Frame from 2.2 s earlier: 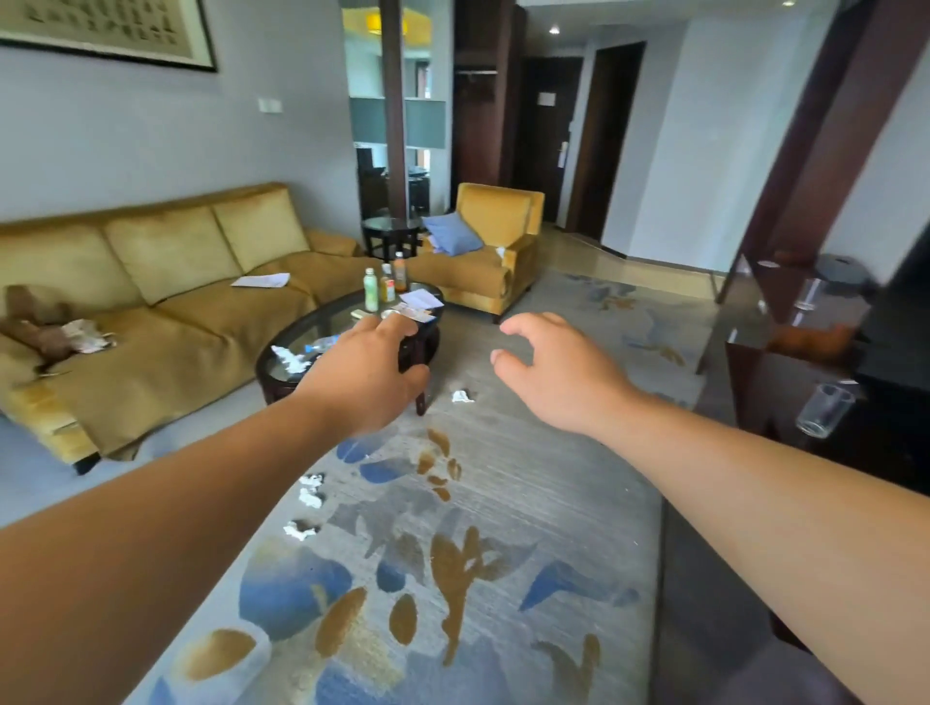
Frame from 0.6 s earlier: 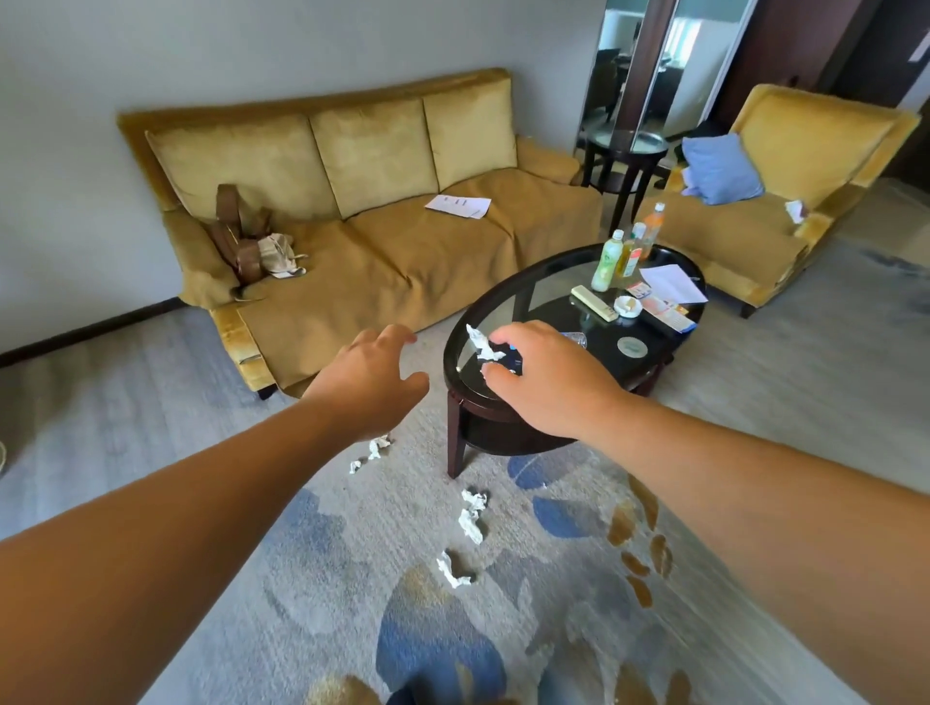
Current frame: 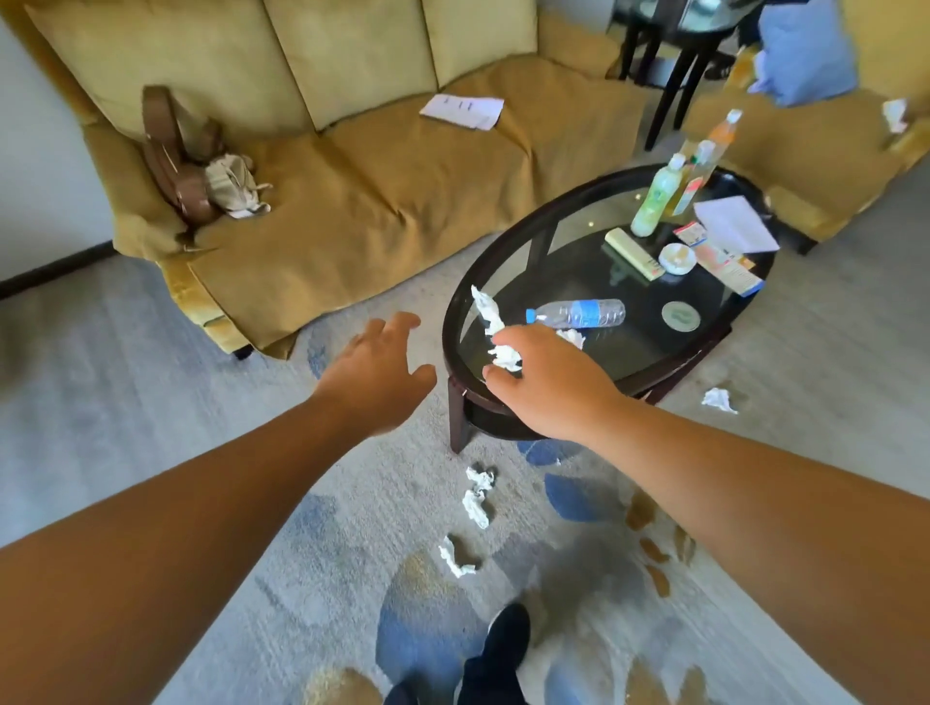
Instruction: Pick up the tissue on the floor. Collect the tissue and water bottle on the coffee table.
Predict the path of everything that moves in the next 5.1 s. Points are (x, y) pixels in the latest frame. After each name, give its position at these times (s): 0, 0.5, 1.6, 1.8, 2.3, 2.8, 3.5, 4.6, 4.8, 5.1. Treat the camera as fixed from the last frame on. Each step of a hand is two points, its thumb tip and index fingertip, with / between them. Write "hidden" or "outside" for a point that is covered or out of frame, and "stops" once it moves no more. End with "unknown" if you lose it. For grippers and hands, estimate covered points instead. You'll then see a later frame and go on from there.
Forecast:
crumpled white tissue: (455, 558) (455, 558) (446, 549) (448, 547) (469, 511) (473, 482) (398, 434) (392, 431) (395, 433) (400, 437)
twisted white tissue: (370, 415) (370, 415) (370, 415) (370, 415) (370, 415) (370, 415) (370, 415) (374, 412) (375, 423) (378, 443)
left hand: (432, 365)/(416, 316) (450, 418)/(443, 386) (438, 514)/(440, 494) (435, 511)/(436, 491) (439, 503)/(439, 484) (430, 492)/(428, 472) (374, 445)/(370, 429) (370, 433)/(378, 420) (371, 431)/(372, 423) (380, 443)/(373, 433)
right hand: (484, 360)/(492, 335) (470, 434)/(477, 413) (440, 549)/(449, 534) (451, 546)/(449, 537) (470, 514)/(469, 498) (473, 488)/(472, 472) (394, 435)/(398, 429) (388, 431)/(390, 423) (392, 432)/(394, 424) (397, 438)/(398, 429)

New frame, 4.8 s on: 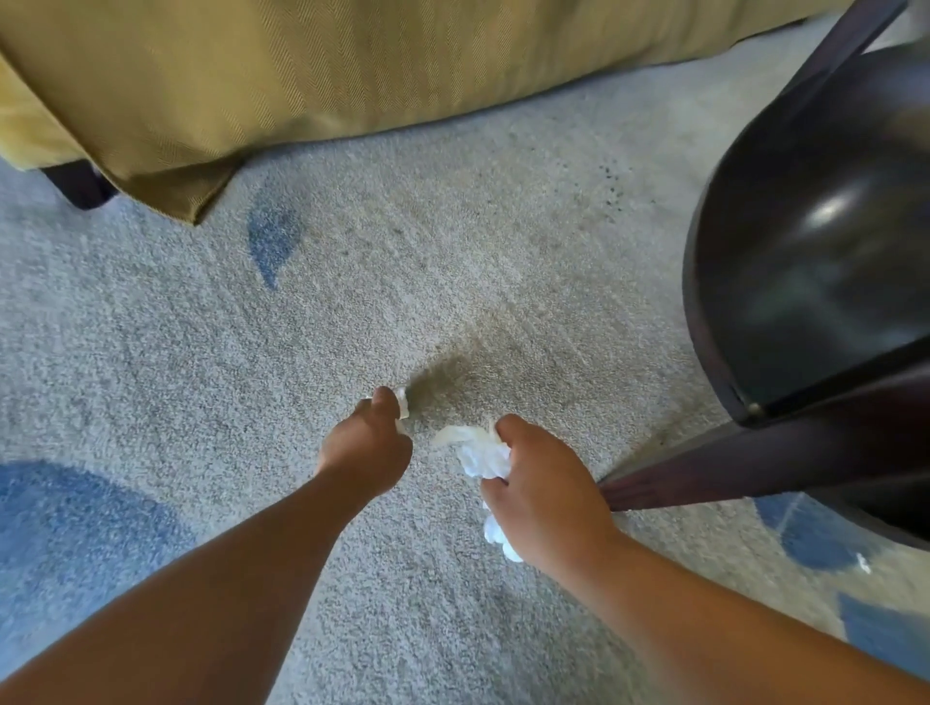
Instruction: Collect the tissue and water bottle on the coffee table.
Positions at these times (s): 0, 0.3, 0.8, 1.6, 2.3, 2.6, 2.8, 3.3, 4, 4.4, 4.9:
crumpled white tissue: (481, 455) (502, 477) (534, 493) (691, 448) hidden hidden hidden hidden hidden hidden hidden
twisted white tissue: (400, 406) (401, 458) (436, 459) (513, 387) hidden hidden hidden hidden hidden hidden hidden
left hand: (391, 428)/(394, 406) (413, 465)/(394, 433) (427, 459)/(433, 456) (538, 395)/(557, 418) unknown
right hand: (479, 457)/(484, 427) (497, 480)/(500, 448) (534, 495)/(534, 459) (684, 413)/(672, 472) unknown

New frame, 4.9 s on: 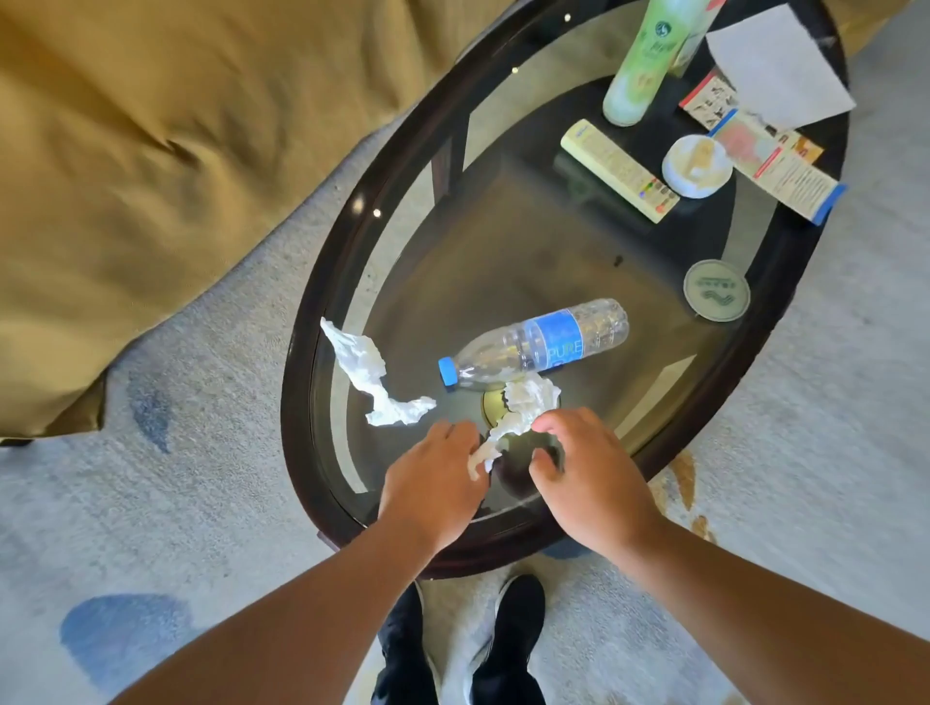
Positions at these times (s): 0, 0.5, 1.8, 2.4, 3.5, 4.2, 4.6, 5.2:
crumpled white tissue: (527, 401) (542, 431) hidden hidden hidden hidden hidden hidden
long crumpled white tissue: (369, 375) (369, 375) (413, 397) (429, 404) (532, 297) hidden hidden hidden
clear water bottle with blue cap: (539, 343) (539, 343) (539, 343) (529, 346) (637, 292) hidden hidden hidden
left hand: (485, 451)/(477, 443) (528, 448)/(542, 406) (412, 401)/(401, 398) (438, 398)/(426, 409) (555, 289)/(549, 286) unknown
right hand: (536, 445)/(529, 423) (557, 425)/(551, 401) (504, 414)/(499, 392) (525, 368)/(521, 301) (604, 341)/(645, 267) unknown

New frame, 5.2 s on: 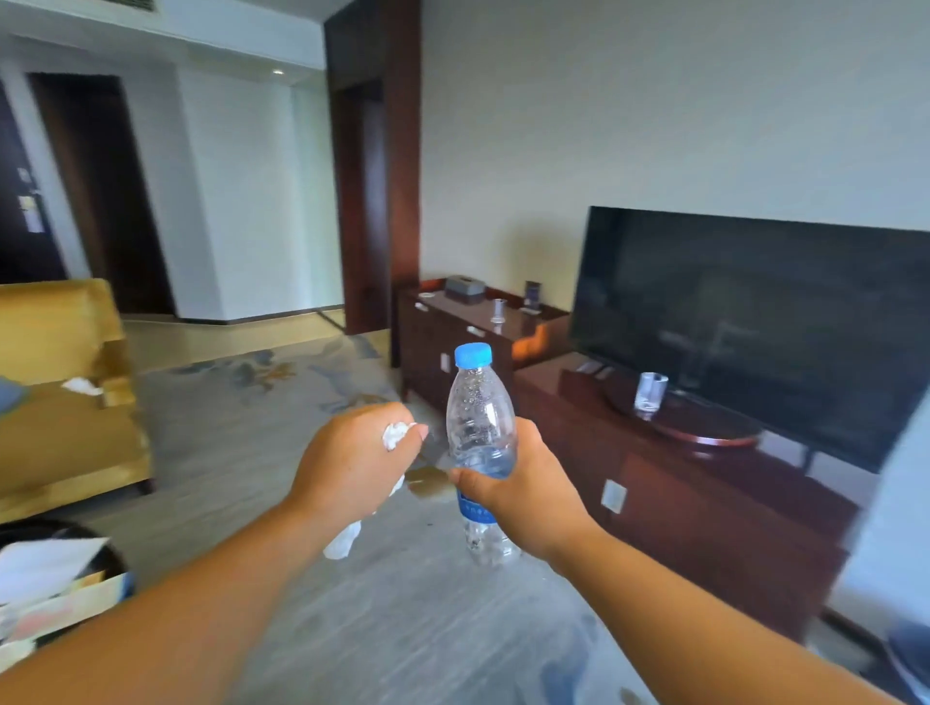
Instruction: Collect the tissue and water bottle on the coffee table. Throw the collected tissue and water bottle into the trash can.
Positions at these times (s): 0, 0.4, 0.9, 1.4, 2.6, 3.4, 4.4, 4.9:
long crumpled white tissue: (395, 435) (754, 428) outside outside outside hidden hidden hidden
clear water bottle with blue cap: (482, 455) (802, 463) outside outside outside outside stops
left hand: (416, 423)/(399, 445) (777, 417)/(760, 435) outside outside outside outside outside outside
right hand: (448, 471)/(483, 432) (818, 458)/(846, 437) outside outside outside outside outside outside

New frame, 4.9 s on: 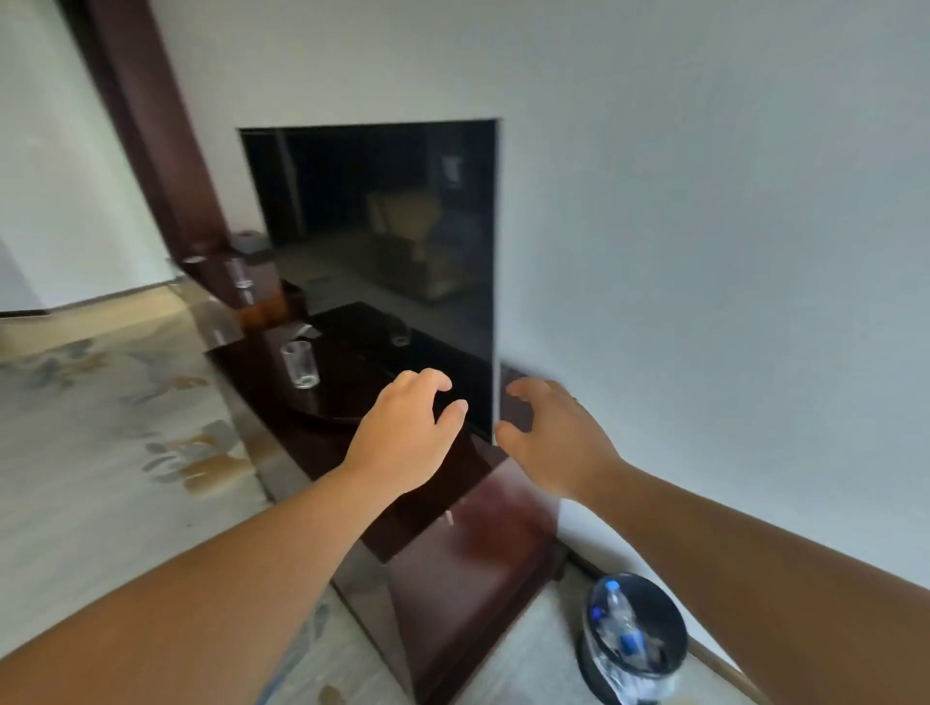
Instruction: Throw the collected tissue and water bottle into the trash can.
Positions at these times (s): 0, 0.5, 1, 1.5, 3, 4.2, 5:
left hand: (462, 396)/(451, 375) (97, 396)/(74, 370) outside outside outside outside outside
right hand: (495, 418)/(506, 377) (161, 396)/(175, 359) outside outside outside outside outside

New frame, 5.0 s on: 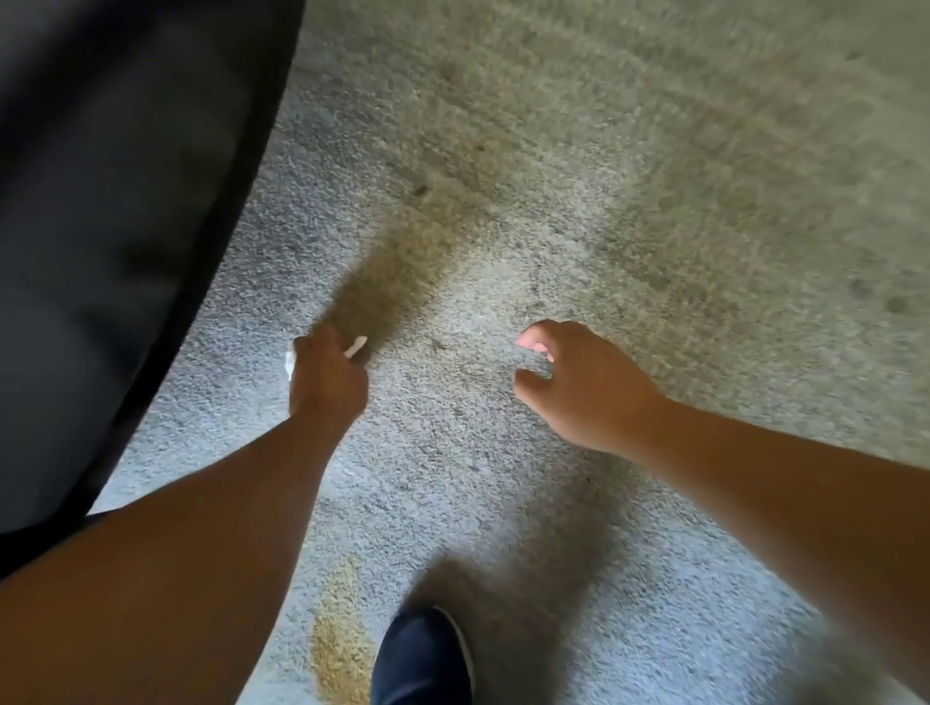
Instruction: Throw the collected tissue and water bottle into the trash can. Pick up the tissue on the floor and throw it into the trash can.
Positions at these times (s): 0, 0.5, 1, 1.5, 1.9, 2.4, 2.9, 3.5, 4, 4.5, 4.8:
crumpled white tissue: (323, 356) (504, 302) hidden hidden hidden hidden hidden hidden hidden hidden hidden
left hand: (365, 350)/(346, 347) (501, 321)/(504, 311) unknown
right hand: (510, 366)/(514, 326) (690, 323)/(679, 256) unknown

